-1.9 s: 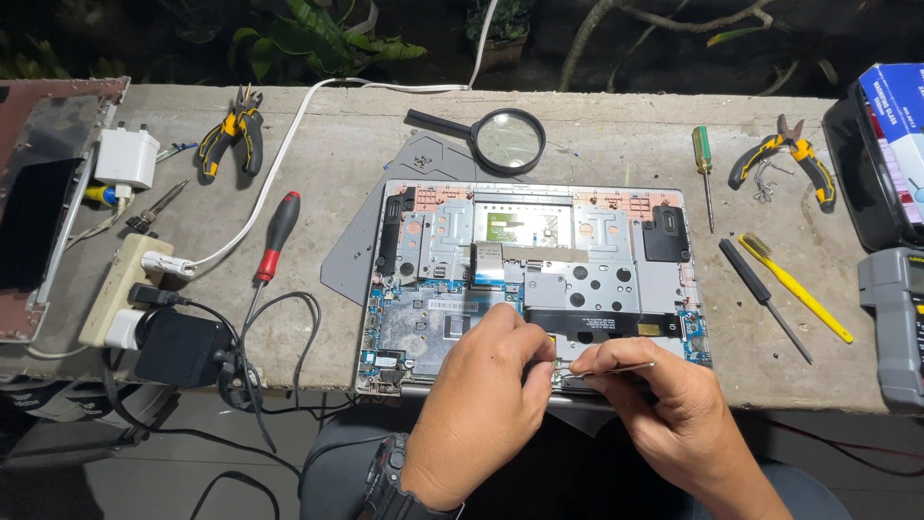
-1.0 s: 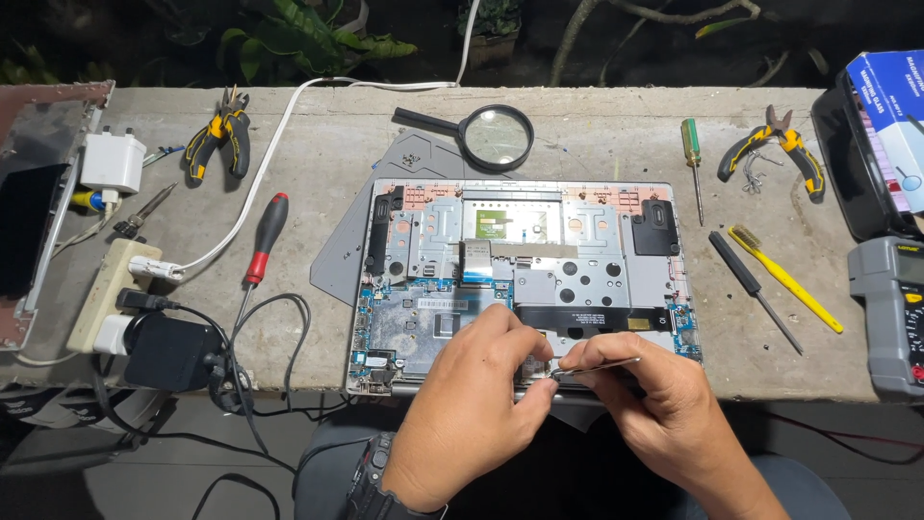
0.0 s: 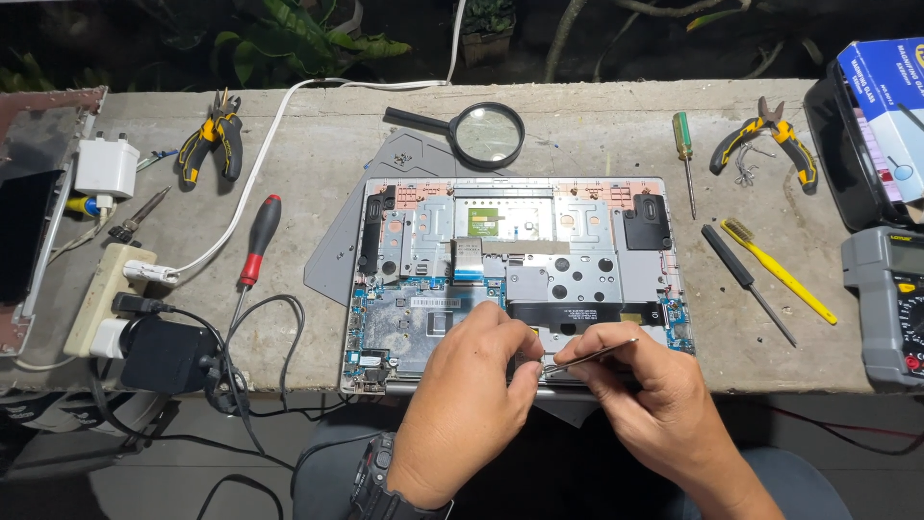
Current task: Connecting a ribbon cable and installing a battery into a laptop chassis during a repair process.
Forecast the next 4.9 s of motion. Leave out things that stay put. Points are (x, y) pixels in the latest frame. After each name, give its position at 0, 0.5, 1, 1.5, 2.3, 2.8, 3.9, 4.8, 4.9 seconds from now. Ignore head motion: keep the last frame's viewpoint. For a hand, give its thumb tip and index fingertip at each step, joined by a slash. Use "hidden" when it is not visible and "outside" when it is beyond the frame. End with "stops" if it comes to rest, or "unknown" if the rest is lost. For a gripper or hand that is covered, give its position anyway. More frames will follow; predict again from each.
right hand: (583, 367)/(572, 355) (578, 366)/(569, 356) (577, 368)/(564, 358) (582, 362)/(579, 346) (586, 360)/(575, 347) (590, 359)/(575, 345) (586, 357)/(585, 340) (574, 363)/(570, 350) (573, 363)/(570, 350)

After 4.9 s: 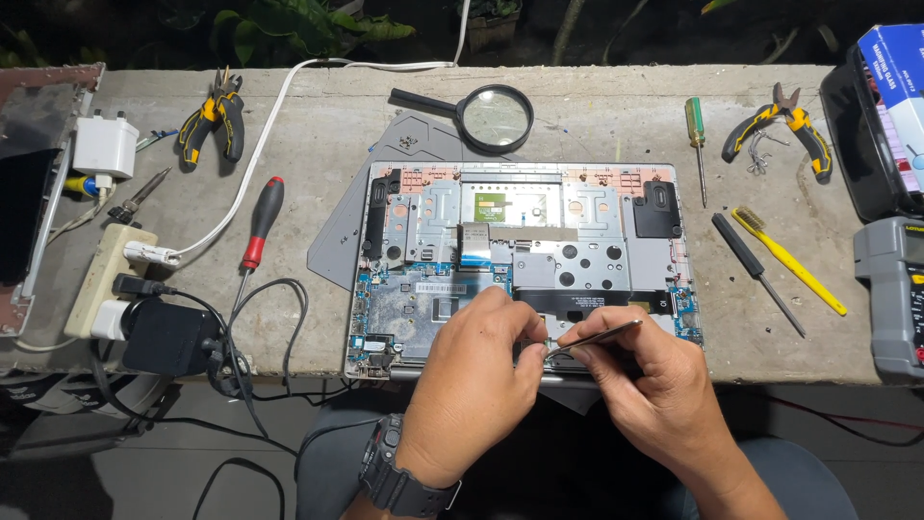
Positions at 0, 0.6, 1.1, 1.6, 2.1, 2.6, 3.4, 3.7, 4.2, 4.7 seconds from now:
metal tweezers: (596, 337) (595, 335) (597, 334) (594, 338) (629, 317) (631, 315) (751, 284) (759, 275) (749, 280) (748, 280)
left hand: (538, 347)/(536, 348) (536, 347)/(536, 347) (530, 347)/(535, 347) (530, 347)/(536, 349) (540, 341)/(539, 345) (546, 340)/(534, 346) (559, 354)/(557, 356) (556, 351)/(550, 354) (547, 360)/(553, 358) (541, 365)/(562, 359)
right hand: (579, 350)/(576, 336) (578, 349)/(575, 336) (579, 349)/(581, 334) (577, 351)/(572, 339) (610, 330)/(622, 312) (613, 328)/(622, 308) (728, 289)/(741, 280) (730, 281)/(739, 274) (721, 286)/(735, 275) (720, 286)/(735, 275)

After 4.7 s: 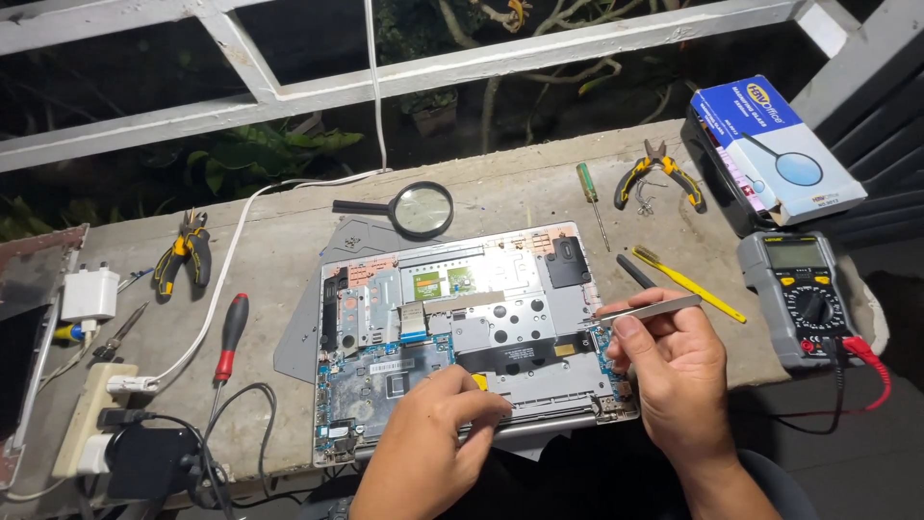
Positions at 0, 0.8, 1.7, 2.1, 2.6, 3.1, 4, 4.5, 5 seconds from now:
metal tweezers: (644, 311) (645, 311) (625, 317) (625, 318) (618, 323) (515, 392) (547, 353) (563, 333) (637, 307)
left hand: (491, 420)/(509, 410) (484, 402)/(492, 401) (469, 418)/(510, 402) (468, 402)/(497, 385) (478, 414)/(507, 393) (425, 368)/(436, 347) (428, 370)/(439, 353) (446, 369)/(458, 359) (500, 376)/(503, 354)
right hand: (623, 320)/(634, 308) (619, 321)/(629, 310) (618, 320)/(624, 311) (619, 319)/(625, 311) (613, 321)/(617, 313) (532, 391)/(523, 378) (539, 427)/(501, 398) (580, 352)/(570, 318) (647, 331)/(638, 307)

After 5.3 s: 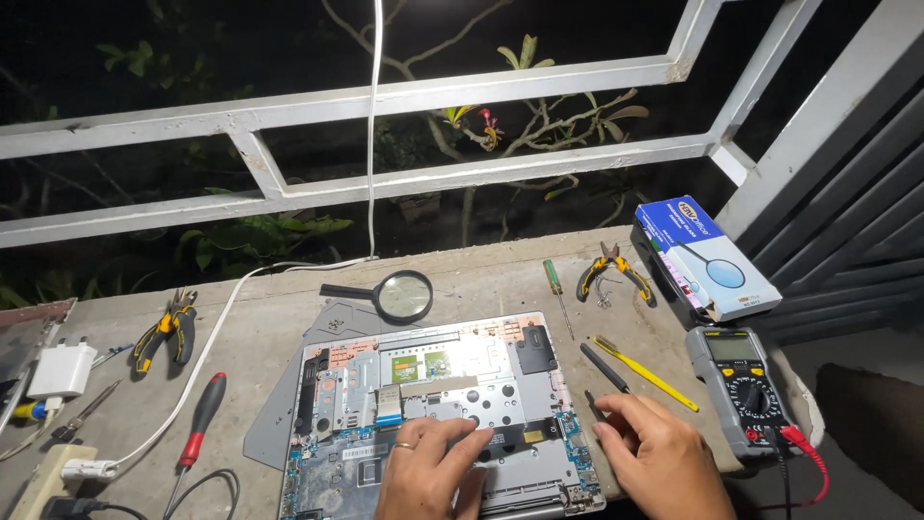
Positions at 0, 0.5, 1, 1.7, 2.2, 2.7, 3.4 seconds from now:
metal tweezers: (595, 407) (591, 435) stops
black ribbon cable: (508, 436) (508, 436) (509, 427) (435, 446) (375, 461) (380, 461) (370, 462)
left hand: (481, 466)/(486, 431) (487, 458)/(492, 423) (473, 457)/(486, 417) (417, 468)/(413, 417) (338, 478)/(326, 425) (323, 477)/(315, 431) (314, 477)/(316, 434)
right hand: (604, 431)/(598, 412) (600, 424)/(594, 412) (554, 445)/(528, 418) (499, 484)/(457, 430) (502, 431)/(475, 395) (531, 408)/(515, 385) (411, 493)/(397, 471)

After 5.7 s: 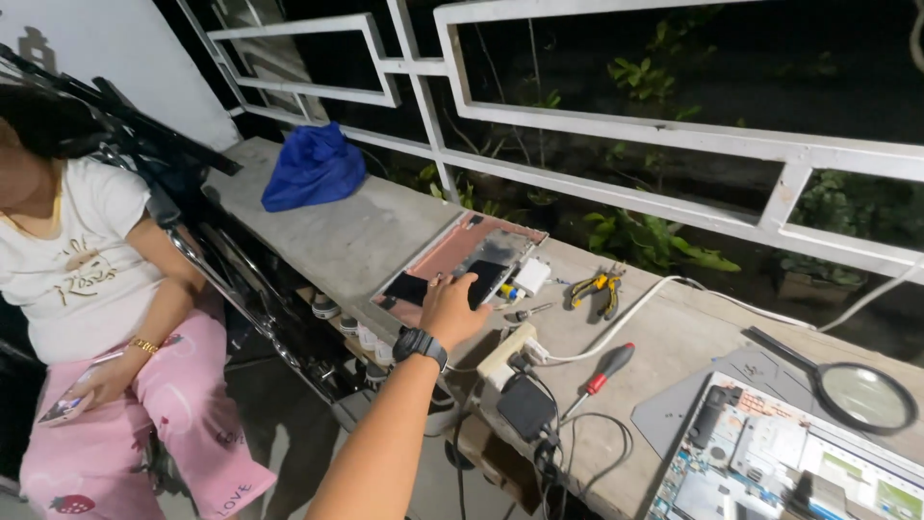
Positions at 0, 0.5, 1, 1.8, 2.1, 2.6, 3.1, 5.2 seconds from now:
black ribbon cable: hidden hidden (804, 508) (804, 508) outside outside outside hidden
flat black laptop battery: (455, 287) (452, 281) (447, 265) (456, 274) (450, 293) (458, 305) (496, 336) (645, 320)
left hand: (491, 304)/(476, 278) (491, 289)/(468, 265) (490, 275)/(469, 240) (506, 296)/(484, 259) (492, 316)/(474, 287) (509, 307)/(487, 276) (785, 514)/(802, 503) (687, 385)/(681, 309)

